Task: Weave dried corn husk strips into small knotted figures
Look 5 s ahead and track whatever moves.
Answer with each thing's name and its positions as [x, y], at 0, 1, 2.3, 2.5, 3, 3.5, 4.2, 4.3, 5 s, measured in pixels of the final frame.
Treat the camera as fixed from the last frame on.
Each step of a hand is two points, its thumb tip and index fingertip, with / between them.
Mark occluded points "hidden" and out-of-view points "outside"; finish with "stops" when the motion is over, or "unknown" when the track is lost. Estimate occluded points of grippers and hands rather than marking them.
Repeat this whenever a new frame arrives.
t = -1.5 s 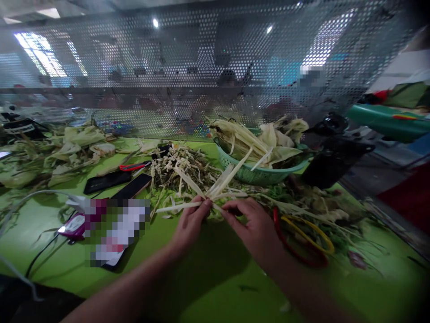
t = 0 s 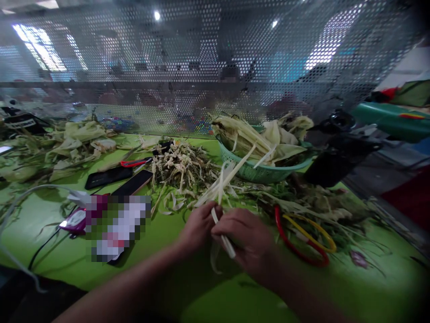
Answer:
knotted pale corn husk strips: [216, 215] [215, 207] [213, 203] [214, 205] [217, 209] [221, 211] [219, 209] [220, 209] [222, 213]
left hand: [223, 209]/[219, 217] [215, 201]/[216, 209] [213, 199]/[213, 208] [215, 203]/[215, 213] [221, 209]/[223, 214] [229, 221]/[225, 223] [220, 213]/[221, 217] [220, 213]/[220, 217] [223, 220]/[221, 228]
right hand: [220, 233]/[214, 233] [227, 218]/[213, 215] [224, 206]/[219, 207] [228, 206]/[224, 203] [229, 218]/[221, 214] [225, 209]/[231, 210] [244, 194]/[236, 194] [247, 192]/[237, 192] [228, 211]/[231, 215]

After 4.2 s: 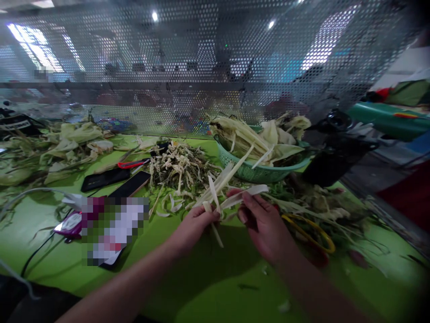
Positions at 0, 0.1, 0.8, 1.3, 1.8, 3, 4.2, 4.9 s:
knotted pale corn husk strips: [218, 210] [218, 210] [220, 215] [221, 216] [218, 217] [217, 210] [228, 221] [210, 202]
left hand: [219, 214]/[220, 218] [218, 215]/[219, 218] [222, 221]/[220, 229] [218, 224]/[216, 231] [217, 226]/[216, 233] [224, 214]/[228, 216] [233, 228]/[233, 225] [210, 197]/[213, 203]
right hand: [242, 195]/[234, 195] [246, 193]/[236, 193] [227, 213]/[230, 216] [228, 215]/[233, 220] [225, 217]/[221, 218] [227, 213]/[222, 210] [233, 200]/[229, 199] [224, 214]/[233, 225]

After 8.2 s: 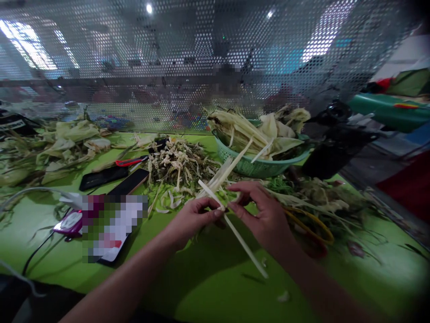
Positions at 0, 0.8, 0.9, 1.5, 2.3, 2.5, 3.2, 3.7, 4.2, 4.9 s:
knotted pale corn husk strips: [224, 209] [217, 203] [218, 203] [224, 208] [219, 204] [219, 208] [222, 208] [226, 207] [225, 204] [218, 204]
left hand: [224, 212]/[223, 214] [218, 207]/[217, 206] [217, 206]/[215, 206] [225, 212]/[224, 205] [221, 203]/[216, 201] [220, 204]/[214, 205] [219, 206]/[215, 208] [225, 210]/[228, 208] [222, 207]/[225, 203] [218, 203]/[217, 204]
right hand: [234, 202]/[231, 194] [226, 207]/[225, 210] [225, 207]/[225, 211] [229, 200]/[227, 202] [222, 203]/[220, 205] [221, 206]/[222, 207] [228, 200]/[231, 205] [230, 199]/[232, 204] [228, 198]/[230, 203] [223, 204]/[223, 203]

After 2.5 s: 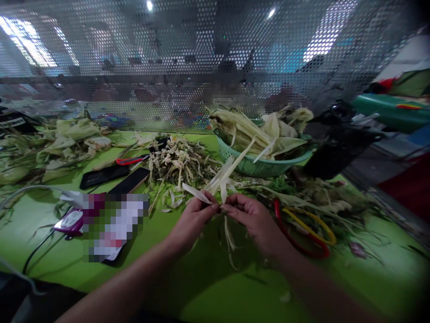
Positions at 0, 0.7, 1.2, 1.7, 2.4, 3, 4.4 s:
knotted pale corn husk strips: [221, 207] [224, 207] [228, 207] [227, 204] [220, 203] [217, 202] [214, 201]
left hand: [223, 203]/[216, 205] [221, 206]/[217, 207] [227, 210]/[230, 207] [224, 206]/[227, 202] [221, 203]/[219, 204] [216, 200]/[218, 204] [221, 202]/[216, 199]
right hand: [223, 205]/[224, 207] [230, 199]/[233, 205] [232, 199]/[234, 203] [230, 198]/[232, 203] [225, 204]/[225, 203] [225, 206]/[225, 204] [216, 209]/[210, 208]

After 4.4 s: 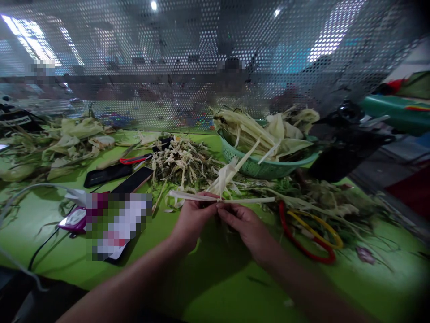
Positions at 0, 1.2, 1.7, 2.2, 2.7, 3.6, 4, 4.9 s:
knotted pale corn husk strips: [218, 202] [208, 193] [214, 196] [218, 202] [231, 210] [224, 211] [224, 203] [222, 206]
left hand: [225, 203]/[220, 200] [213, 194]/[211, 193] [217, 195]/[218, 196] [223, 200]/[220, 198] [233, 214]/[229, 210] unknown
right hand: [220, 210]/[214, 209] [220, 225]/[221, 224] [213, 232]/[202, 228] [231, 226]/[226, 224] [244, 195]/[246, 200] [233, 215]/[226, 205] [234, 204]/[234, 201] [231, 211]/[228, 210]

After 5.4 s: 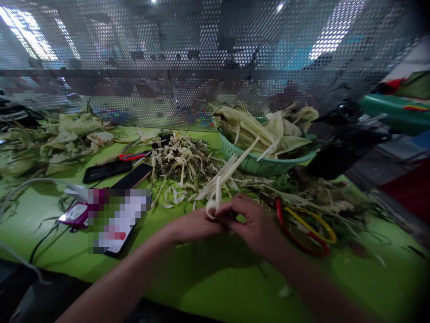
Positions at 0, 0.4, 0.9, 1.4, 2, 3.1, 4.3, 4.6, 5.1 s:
knotted pale corn husk strips: [216, 210] [218, 211] [222, 206] [222, 206] [223, 206] [218, 211] [217, 212] [217, 211] [219, 201]
left hand: [222, 231]/[227, 232] [222, 229]/[226, 228] [228, 219]/[227, 214] [227, 210]/[225, 212] [225, 214]/[224, 216] [216, 217]/[216, 219] [216, 221]/[216, 221] [216, 219]/[215, 218] [224, 207]/[220, 205]
right hand: [220, 217]/[218, 217] [221, 212]/[224, 213] [229, 209]/[223, 205] [227, 205]/[224, 200] [235, 203]/[226, 202] [229, 215]/[225, 214] [222, 213]/[218, 215] [225, 212]/[220, 215] [229, 207]/[222, 197]

